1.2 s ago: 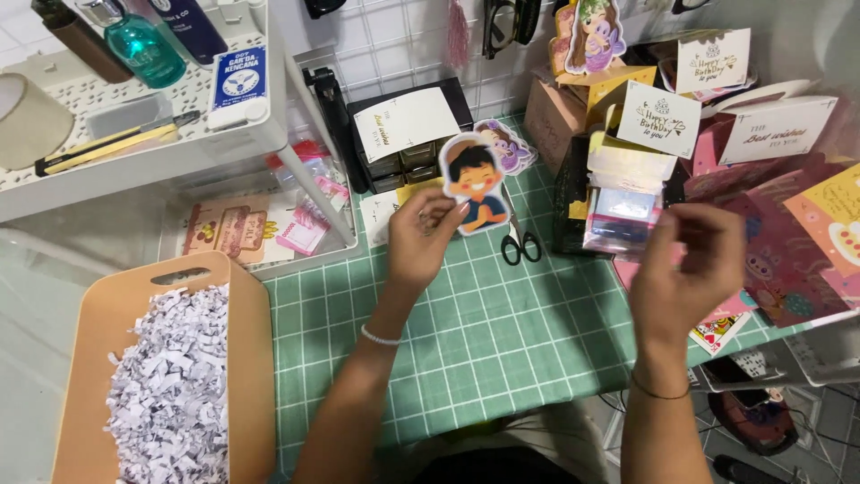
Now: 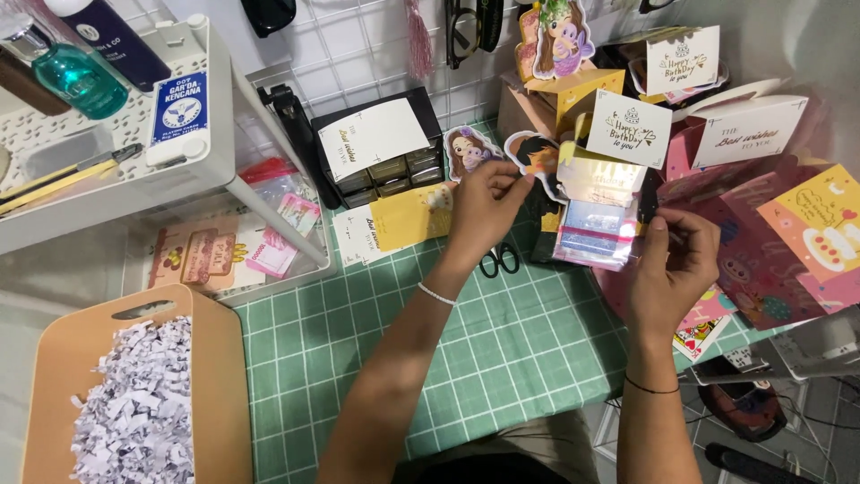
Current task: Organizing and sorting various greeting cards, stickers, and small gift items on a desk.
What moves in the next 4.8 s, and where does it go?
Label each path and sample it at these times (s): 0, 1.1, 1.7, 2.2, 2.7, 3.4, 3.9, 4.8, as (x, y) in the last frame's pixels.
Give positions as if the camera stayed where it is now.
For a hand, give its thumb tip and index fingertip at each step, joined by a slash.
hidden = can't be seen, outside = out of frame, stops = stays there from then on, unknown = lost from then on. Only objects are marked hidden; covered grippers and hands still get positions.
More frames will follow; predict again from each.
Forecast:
left hand: (532, 178)/(523, 172) (518, 239)/(512, 183) (542, 247)/(528, 187) (542, 253)/(501, 167) (510, 246)/(474, 195) (403, 349)/(450, 279) outside/(505, 336) (582, 368)/(587, 343)
right hand: (662, 220)/(659, 216) (648, 252)/(662, 233) (624, 258)/(652, 236) (625, 257)/(654, 235) (696, 296)/(686, 274) (478, 440)/(428, 358) (523, 393)/(432, 366) (600, 385)/(605, 379)

